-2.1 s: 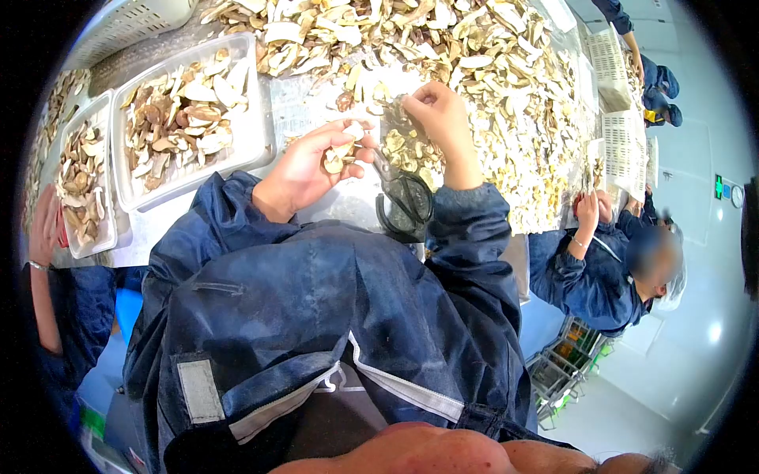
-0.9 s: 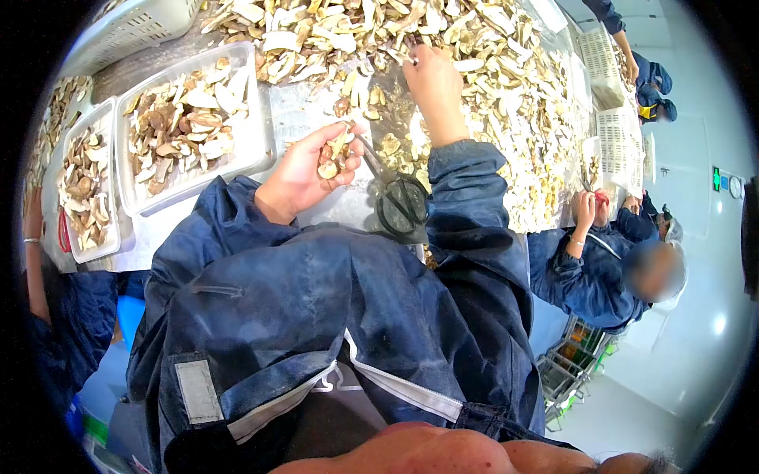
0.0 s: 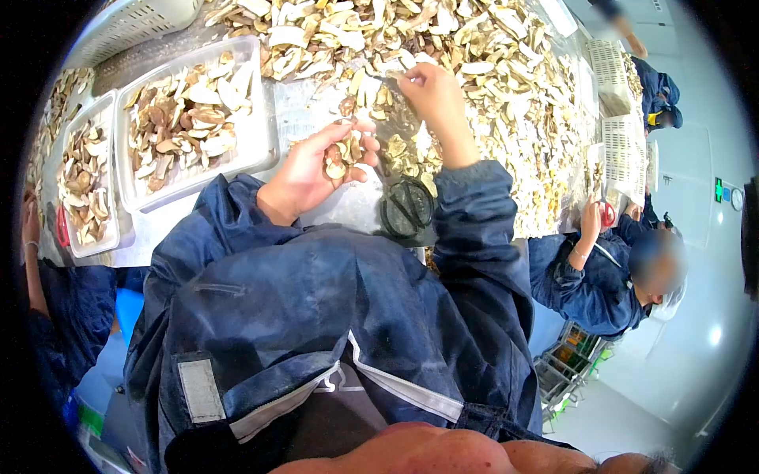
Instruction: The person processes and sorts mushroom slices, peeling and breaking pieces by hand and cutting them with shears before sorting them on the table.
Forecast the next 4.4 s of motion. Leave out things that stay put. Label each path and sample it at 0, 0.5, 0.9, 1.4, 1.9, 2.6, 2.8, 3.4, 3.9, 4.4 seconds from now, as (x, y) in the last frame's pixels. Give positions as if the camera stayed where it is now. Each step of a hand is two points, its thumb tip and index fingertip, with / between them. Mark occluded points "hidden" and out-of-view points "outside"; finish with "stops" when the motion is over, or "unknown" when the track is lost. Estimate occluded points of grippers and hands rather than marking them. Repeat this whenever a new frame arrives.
handful of dried mushroom slices: (343, 158) (342, 150) (342, 149) (343, 152) (344, 147) (354, 171) (354, 167) (353, 168) (350, 163) (350, 170)
left hand: (342, 124)/(371, 129) (333, 117)/(364, 124) (335, 117)/(367, 119) (337, 122)/(365, 126) (333, 115)/(367, 116) (355, 137)/(381, 150) (352, 132)/(380, 149) (350, 132)/(378, 145) (343, 125)/(375, 139) (353, 136)/(377, 146)
right hand: (403, 79)/(412, 80) (398, 59)/(402, 46) (389, 97)/(394, 95) (403, 94)/(406, 82) (384, 100)/(386, 91) (413, 113)/(415, 109) (401, 112)/(407, 110) (389, 122)/(390, 116) (374, 123)/(378, 127) (374, 106)/(382, 90)

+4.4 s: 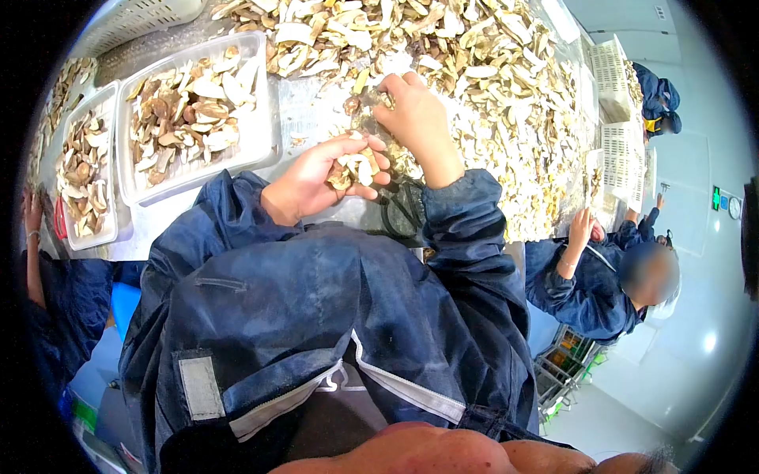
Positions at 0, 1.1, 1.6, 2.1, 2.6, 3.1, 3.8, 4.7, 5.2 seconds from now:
handful of dried mushroom slices: (353, 169) (353, 170) (357, 194) (356, 195) (342, 200) (280, 156) (110, 133) hidden hidden
left hand: (358, 135)/(381, 146) (347, 129)/(377, 148) (364, 148)/(390, 175) (361, 145)/(391, 171) (346, 156)/(373, 181) (267, 108)/(303, 120) (83, 111)/(103, 93) (175, 111)/(165, 76) (384, 161)/(396, 149)
right hand: (378, 106)/(387, 90) (382, 122)/(381, 117) (375, 77)/(378, 64) (369, 170)/(367, 169) (345, 87)/(348, 69) (377, 96)/(381, 94) (353, 89)/(361, 84) (385, 120)/(385, 115) (438, 88)/(444, 78)

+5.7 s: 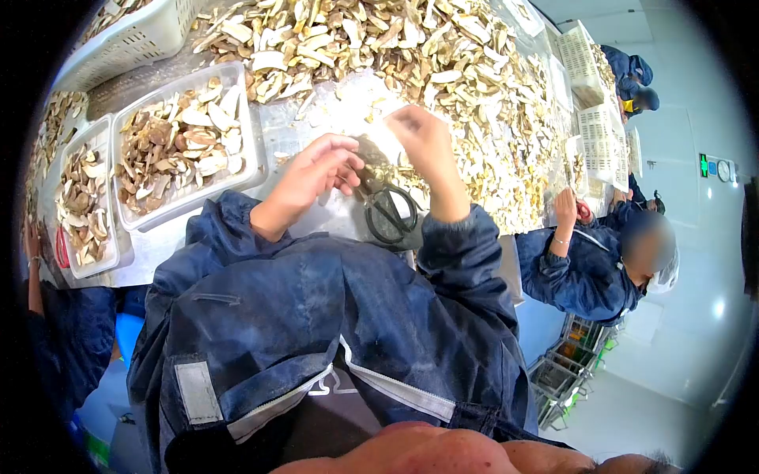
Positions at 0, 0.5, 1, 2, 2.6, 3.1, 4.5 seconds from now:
small brown mushroom piece: (382, 124) (337, 189) (343, 193) (342, 188) (341, 187) (341, 186) hidden
heap of small mushroom scraps: (409, 175) (453, 174) (508, 213) (492, 219) (492, 219) hidden hidden
white mushroom slice: hidden hidden hidden hidden hidden (492, 147) (358, 169)
left hand: (340, 149)/(358, 146) (352, 172)/(364, 176) (358, 176)/(369, 179) (355, 171)/(365, 173) (354, 170)/(364, 171) (354, 169)/(364, 171) (352, 165)/(353, 168)
right hand: (387, 125)/(391, 124) (404, 160)/(422, 144) (470, 196)/(479, 188) (506, 178)/(501, 173) (500, 186)/(501, 171) (492, 145)/(494, 142) (372, 159)/(370, 167)

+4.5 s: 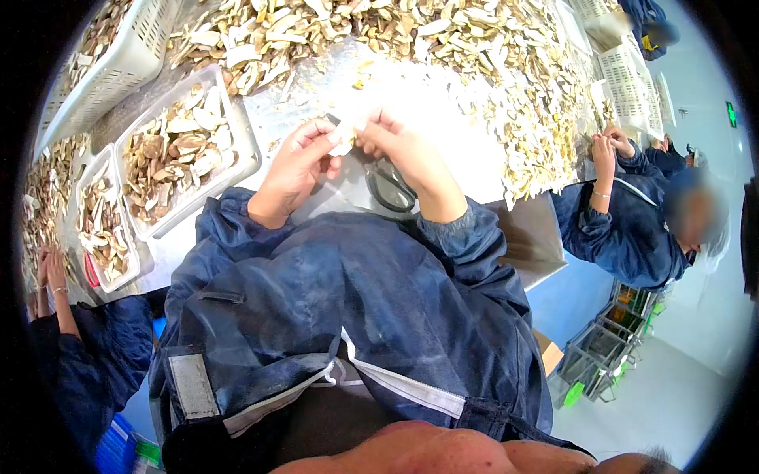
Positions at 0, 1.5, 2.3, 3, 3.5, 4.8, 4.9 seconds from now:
white mushroom slice: (343, 137) (328, 152) (320, 150) (317, 153) (321, 175) hidden hidden
long pale mushroom slice: hidden hidden (403, 72) (379, 90) (341, 145) stops
left hand: (336, 134)/(340, 137) (320, 136)/(339, 124) (318, 134)/(334, 126) (316, 133)/(331, 124) (332, 140)/(346, 150) (345, 157)/(349, 155) (345, 158)/(348, 155)
right hand: (355, 124)/(356, 132) (475, 67)/(494, 48) (408, 81)/(413, 61) (406, 92)/(403, 78) (357, 145)/(351, 133) (411, 130)/(413, 122) (389, 133)/(387, 128)

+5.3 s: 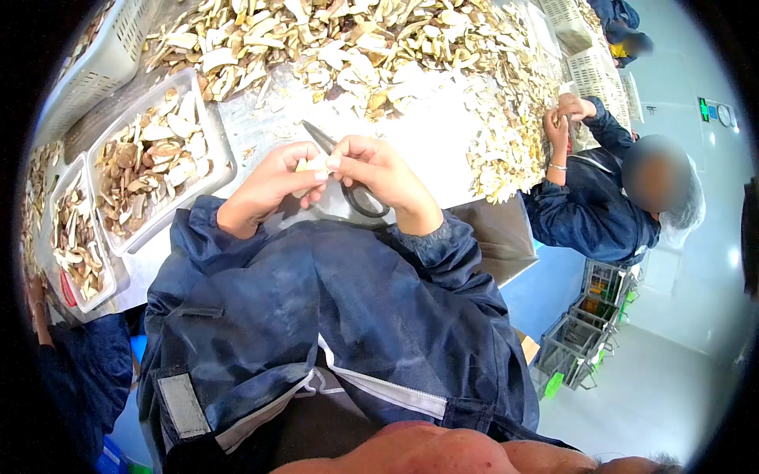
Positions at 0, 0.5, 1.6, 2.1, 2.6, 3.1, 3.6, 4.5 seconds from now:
long pale mushroom slice: (318, 165) (307, 146) (290, 150) (280, 140) (275, 143) (278, 144) (275, 138) (280, 142)
cream and yellow mushroom slice: hidden (402, 92) (377, 84) (341, 122) (313, 133) (315, 146) (307, 147) hidden
left hand: (326, 172)/(322, 173) (307, 152)/(322, 134) (285, 124)/(320, 127) (305, 142)/(317, 128) (307, 138)/(314, 134) (306, 141)/(312, 139) (298, 137)/(315, 134) (309, 138)/(319, 132)
right hand: (331, 163)/(331, 167) (419, 95)/(412, 81) (380, 98)/(382, 85) (341, 132)/(344, 110) (320, 144)/(322, 131) (322, 139)/(319, 135) (393, 131)/(399, 126) (333, 146)/(339, 134)

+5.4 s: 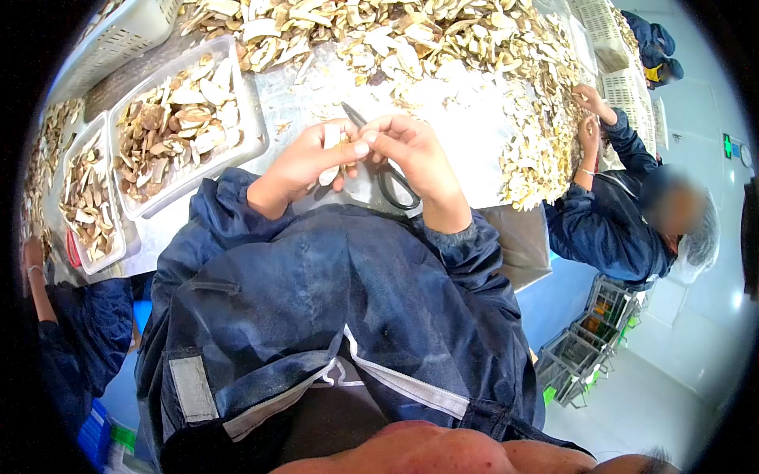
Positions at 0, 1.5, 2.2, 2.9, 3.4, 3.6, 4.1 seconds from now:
white mushroom slice: (328, 169) (328, 162) (325, 163) (324, 160) (317, 158) stops
long pale mushroom slice: (331, 136) hidden (325, 125) (321, 122) hidden hidden hidden
thin yellowish mushroom slice: (361, 139) (350, 140) (371, 133) (366, 129) (345, 125) (350, 129) (349, 121)
left hand: (367, 144)/(362, 146) (340, 114)/(359, 135) (354, 129)/(358, 132) (346, 122)/(352, 124) (332, 113)/(351, 113) (337, 118)/(353, 114) (336, 115)/(346, 112)
right hand: (369, 136)/(362, 136) (356, 148)/(366, 138) (394, 125)/(398, 119) (362, 143)/(363, 133) (410, 105)/(414, 98) (420, 102)/(413, 98) (418, 105)/(419, 95)

